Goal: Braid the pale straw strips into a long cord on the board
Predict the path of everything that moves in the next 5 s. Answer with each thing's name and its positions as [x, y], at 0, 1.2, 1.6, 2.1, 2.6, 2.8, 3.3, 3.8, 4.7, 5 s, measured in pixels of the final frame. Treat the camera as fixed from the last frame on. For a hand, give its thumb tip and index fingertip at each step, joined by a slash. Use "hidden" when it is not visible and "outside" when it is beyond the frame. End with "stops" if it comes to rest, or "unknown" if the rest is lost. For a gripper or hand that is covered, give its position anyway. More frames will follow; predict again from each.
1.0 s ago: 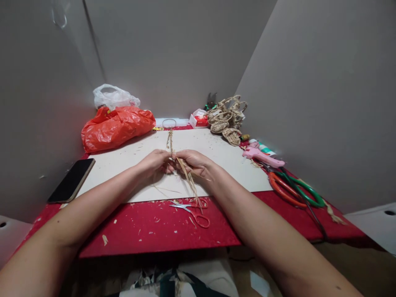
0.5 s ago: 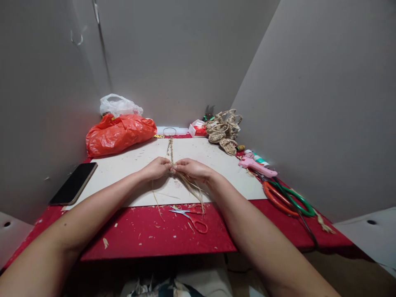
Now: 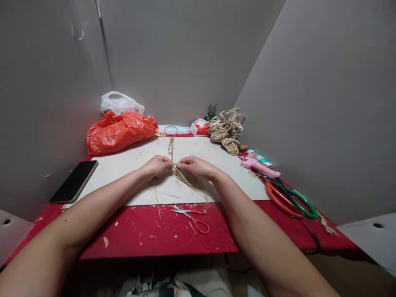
braided pale straw cord: [173, 162] [168, 161] [169, 161] [172, 161] [175, 161] [175, 160] [174, 159] [173, 161] [172, 163] [165, 155]
left hand: [174, 165]/[172, 169] [173, 165]/[171, 167] [173, 169]/[172, 173] [169, 171]/[167, 175] [171, 215]/[162, 221] [156, 166]/[154, 173] [175, 165]/[176, 171] [176, 169]/[175, 176] [175, 170]/[170, 172] [164, 154]/[159, 157]
right hand: [176, 167]/[178, 172] [171, 156]/[175, 168] [170, 165]/[178, 173] [170, 166]/[173, 171] [174, 166]/[182, 166] [175, 166]/[181, 166] [175, 167]/[179, 169] [176, 175]/[176, 179] [169, 181]/[172, 188] [173, 173]/[174, 183]

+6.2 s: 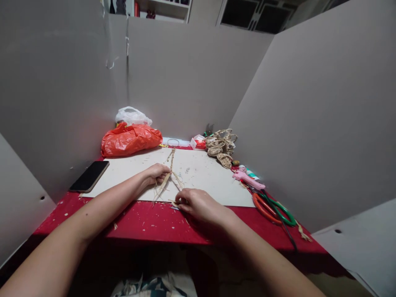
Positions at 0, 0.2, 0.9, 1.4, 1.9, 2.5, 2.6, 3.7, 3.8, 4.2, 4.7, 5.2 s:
thin pale straw strip: hidden hidden [199, 191] hidden hidden hidden hidden hidden hidden hidden [202, 203] [196, 197]
left hand: [173, 172]/[167, 173] [172, 172]/[168, 174] [174, 172]/[169, 174] [174, 172]/[170, 175] [169, 171]/[167, 175] [173, 171]/[169, 178] [169, 164]/[168, 170] [172, 174]/[169, 177] stops
right hand: [182, 204]/[179, 205] [181, 202]/[181, 206] [179, 173]/[182, 177] [168, 169]/[173, 176] [169, 172]/[175, 176] [171, 170]/[174, 174] [171, 169]/[173, 173] [174, 175]/[175, 180] [172, 174]/[173, 180] [170, 177]/[170, 183] [185, 175]/[189, 178] [183, 170]/[186, 172]

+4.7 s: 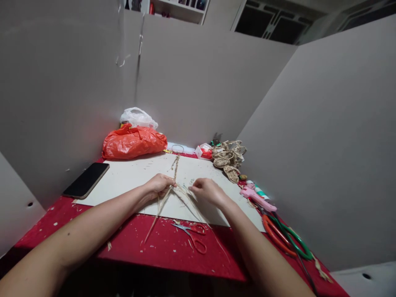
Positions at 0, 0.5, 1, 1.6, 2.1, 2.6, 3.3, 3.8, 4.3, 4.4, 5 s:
thin pale straw strip: [207, 221] [202, 215] [195, 224] [199, 221] [174, 224] hidden hidden hidden hidden hidden hidden
left hand: [176, 184]/[175, 186] [178, 184]/[176, 187] [177, 184]/[177, 187] [177, 184]/[178, 187] [177, 183]/[174, 186] [177, 182]/[175, 188] [173, 182]/[174, 189] [174, 189]/[178, 193] [173, 175]/[174, 176] [176, 180]/[177, 185] [177, 185]/[176, 191]
right hand: [190, 187]/[194, 190] [189, 182]/[192, 185] [182, 189]/[183, 191] [182, 187]/[184, 192] [174, 187]/[178, 194] [175, 185]/[176, 191] [174, 181]/[183, 189] [173, 183]/[181, 189] [176, 184]/[182, 185] [176, 184]/[181, 186] [178, 187]/[177, 193]

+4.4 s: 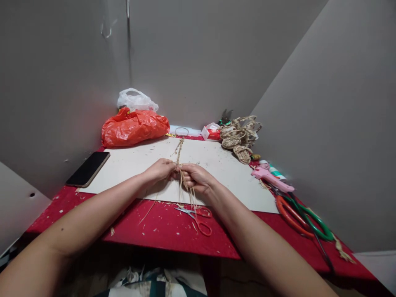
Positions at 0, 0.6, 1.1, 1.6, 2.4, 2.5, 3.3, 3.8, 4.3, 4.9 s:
left hand: [177, 165]/[178, 170] [179, 170]/[178, 176] [179, 170]/[178, 175] [182, 171]/[177, 173] [182, 172]/[181, 176] [181, 173]/[180, 177] [180, 169]/[177, 176] [181, 171]/[180, 178] [181, 173]/[177, 176] [183, 171]/[176, 174]
right hand: [177, 169]/[182, 171] [180, 172]/[179, 178] [181, 171]/[181, 179] [176, 190]/[182, 199] [178, 168]/[188, 177] [178, 170]/[188, 176] [181, 171]/[183, 174] [180, 172]/[181, 178] [184, 175]/[185, 182] [180, 187]/[182, 195]

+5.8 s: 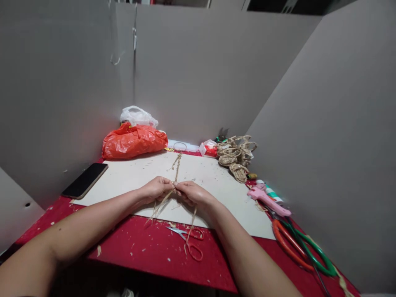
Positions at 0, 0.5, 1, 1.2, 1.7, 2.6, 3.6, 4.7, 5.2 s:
left hand: [178, 188]/[175, 193] [178, 189]/[174, 194] [176, 188]/[173, 192] [177, 187]/[172, 191] [178, 188]/[176, 192] [177, 189]/[176, 194] [168, 190]/[168, 197] [177, 185]/[175, 194] [131, 124]/[130, 126]

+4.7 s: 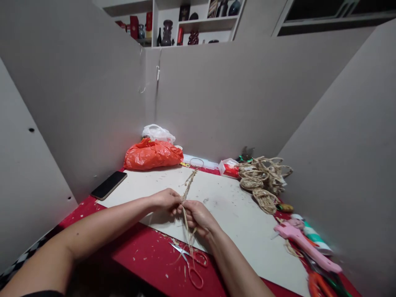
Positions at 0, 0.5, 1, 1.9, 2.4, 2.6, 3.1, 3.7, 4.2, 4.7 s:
wide pale husk strip: hidden hidden hidden hidden [155, 150] [155, 149] [143, 128] [146, 194] [136, 207] [137, 205]
left hand: [184, 201]/[182, 209] [150, 139]/[149, 140] [150, 146]/[149, 147] [150, 156]/[148, 158] [159, 161]/[160, 162] [155, 156]/[156, 157] [139, 122]/[137, 124] [147, 178]/[146, 179] [144, 178]/[141, 168] [157, 145]/[156, 137]

